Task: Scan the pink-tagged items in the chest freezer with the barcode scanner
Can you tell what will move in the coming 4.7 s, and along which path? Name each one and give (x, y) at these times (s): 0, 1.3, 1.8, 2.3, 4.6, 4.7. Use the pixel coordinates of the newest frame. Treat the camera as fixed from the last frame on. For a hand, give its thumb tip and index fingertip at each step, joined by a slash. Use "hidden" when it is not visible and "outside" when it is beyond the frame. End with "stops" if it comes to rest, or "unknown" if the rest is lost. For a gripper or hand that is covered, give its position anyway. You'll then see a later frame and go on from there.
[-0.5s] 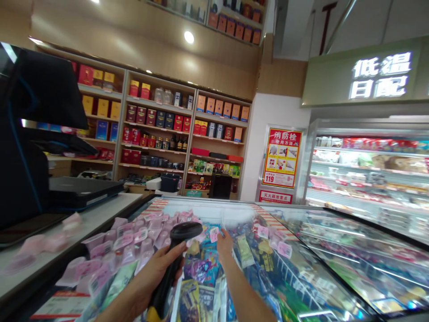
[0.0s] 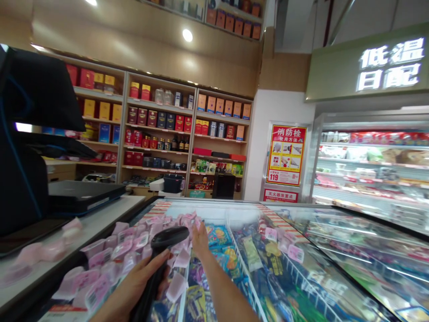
black and yellow barcode scanner: (157, 268) (192, 287) (179, 280) (170, 277) (191, 267) (194, 267)
small pink jelly cup: (271, 234) (232, 238) (223, 242) hidden hidden hidden
left hand: (172, 250)/(171, 263) (208, 267)/(204, 287) (198, 260)/(194, 275) (187, 257)/(184, 271) (206, 248)/(202, 264) (209, 247)/(205, 264)
right hand: (191, 229)/(197, 222) (232, 230)/(230, 229) (226, 233)/(223, 233) unknown

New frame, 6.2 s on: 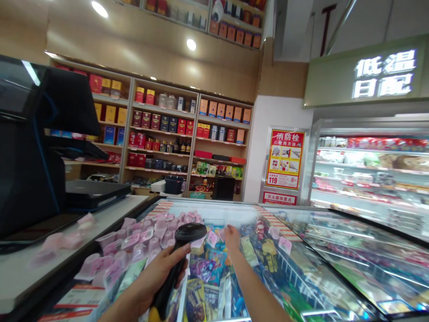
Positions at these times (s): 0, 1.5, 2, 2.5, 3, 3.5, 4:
black and yellow barcode scanner: (177, 263) (202, 257) (178, 264) (180, 260) (175, 255) (198, 246) (190, 249)
small pink jelly cup: (285, 244) (257, 231) (223, 229) (223, 227) (211, 230) hidden hidden
left hand: (191, 244)/(188, 256) (215, 243)/(211, 258) (193, 244)/(188, 259) (194, 243)/(190, 256) (188, 240)/(185, 252) (209, 237)/(205, 251) (201, 235)/(195, 250)
right hand: (226, 228)/(225, 226) (256, 229)/(254, 230) (224, 223)/(222, 223) (226, 221)/(223, 222) (214, 230)/(211, 231) (271, 227)/(274, 223) unknown

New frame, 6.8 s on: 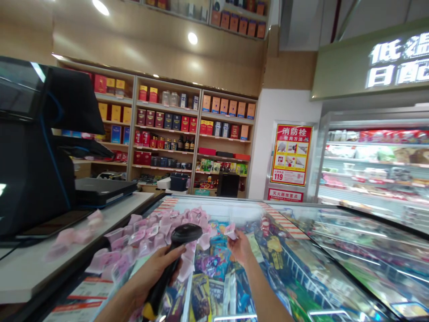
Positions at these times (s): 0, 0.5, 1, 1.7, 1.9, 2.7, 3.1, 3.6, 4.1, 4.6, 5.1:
black and yellow barcode scanner: (172, 263) (144, 265) (141, 262) (155, 250) (161, 227) (168, 268) (181, 270) (196, 267) (196, 263) (181, 254) (192, 261)
small pink jelly cup: (230, 231) (205, 242) hidden hidden hidden hidden hidden hidden hidden hidden hidden
small pink jelly cup: hidden hidden hidden hidden hidden (222, 233) (223, 233) (225, 228) (228, 227) (229, 234) (230, 225)
left hand: (188, 246)/(182, 257) (159, 245)/(159, 254) (153, 242)/(154, 250) (169, 234)/(166, 243) (176, 211)/(173, 222) (182, 248)/(182, 257) (193, 252)/(190, 266) (208, 251)/(205, 267) (208, 246)/(206, 260) (191, 238)/(192, 248) (204, 248)/(202, 257)
right hand: (235, 229)/(233, 231) (213, 233)/(212, 229) (197, 231)/(202, 222) (181, 272)/(191, 265) (195, 270)/(198, 259) (230, 238)/(235, 223) (229, 240)/(234, 221) (226, 237)/(231, 220) (227, 234)/(232, 218) (228, 239)/(232, 230) (233, 230)/(234, 220)

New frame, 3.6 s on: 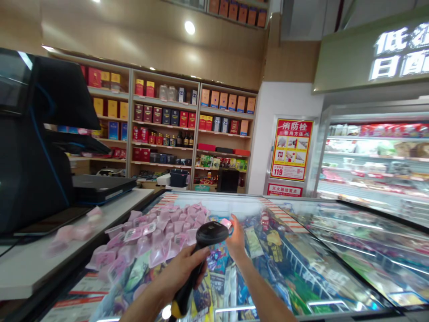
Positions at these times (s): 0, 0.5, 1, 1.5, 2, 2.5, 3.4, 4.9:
black and yellow barcode scanner: (197, 262) (197, 258) (181, 250) (192, 256) (195, 262) (162, 262) (170, 265) (152, 265)
small pink jelly cup: (226, 224) (229, 222) (229, 229) (231, 220) (233, 217) (258, 229) (267, 232) (267, 232)
small pink jelly cup: hidden hidden hidden hidden hidden hidden (220, 226) (250, 229)
left hand: (209, 247)/(206, 262) (209, 242)/(207, 255) (191, 234)/(192, 244) (205, 244)/(203, 253) (209, 250)/(206, 259) (177, 242)/(176, 252) (181, 246)/(183, 257) (166, 246)/(167, 257)
right hand: (227, 232)/(231, 216) (227, 229)/(233, 213) (228, 234)/(232, 225) (233, 225)/(234, 215) (235, 221)/(235, 210) (257, 233)/(263, 225) (224, 233)/(223, 222) (208, 231)/(207, 220)

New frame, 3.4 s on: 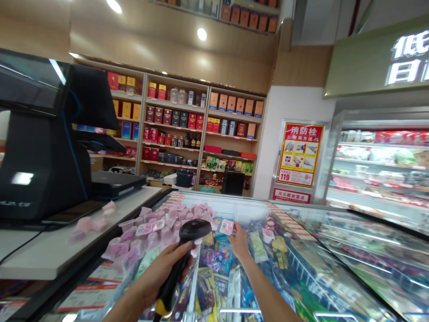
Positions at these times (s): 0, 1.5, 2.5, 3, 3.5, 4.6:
black and yellow barcode scanner: (180, 259) (164, 258) (182, 260) (175, 259) (159, 264) (173, 264)
small pink jelly cup: (227, 227) (256, 232) (256, 232) hidden hidden hidden
small pink jelly cup: hidden (211, 225) (233, 228) (258, 231) (261, 233) (261, 233)
small pink jelly cup: hidden hidden hidden hidden (199, 234) (236, 230)
left hand: (191, 243)/(192, 253) (177, 241)/(177, 252) (194, 243)/(195, 255) (189, 242)/(187, 254) (174, 246)/(173, 257) (188, 245)/(187, 256)
right hand: (230, 234)/(229, 223) (214, 231)/(213, 221) (233, 233)/(235, 228) (256, 235)/(262, 229) (198, 233)/(201, 229) (238, 236)/(239, 225)

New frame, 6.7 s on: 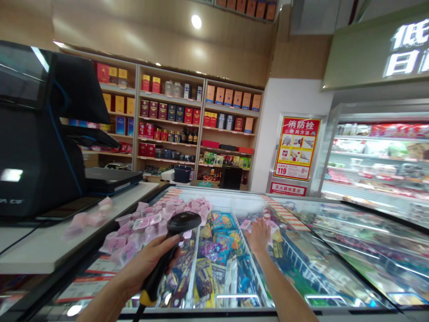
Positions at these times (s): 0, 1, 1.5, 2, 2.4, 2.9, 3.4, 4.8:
black and yellow barcode scanner: (167, 251) (159, 257) (168, 256) (157, 254) (148, 257) (151, 261) (165, 257) (156, 260)
small pink jelly cup: hidden (205, 221) (220, 221) (252, 224) (251, 226) (251, 226) (251, 226) hidden
small pink jelly cup: hidden hidden hidden hidden hidden (202, 226) (222, 224) (245, 230)
left hand: (180, 235)/(180, 247) (173, 240)/(171, 252) (182, 239)/(180, 250) (170, 238)/(169, 249) (163, 239)/(159, 254) (167, 243)/(164, 256) (180, 240)/(178, 252) (171, 244)/(169, 255)
right hand: (250, 231)/(251, 224) (208, 226)/(207, 218) (223, 226)/(225, 219) (254, 229)/(257, 221) (204, 230)/(201, 220) (211, 222)/(208, 222) (231, 221)/(227, 222) unknown

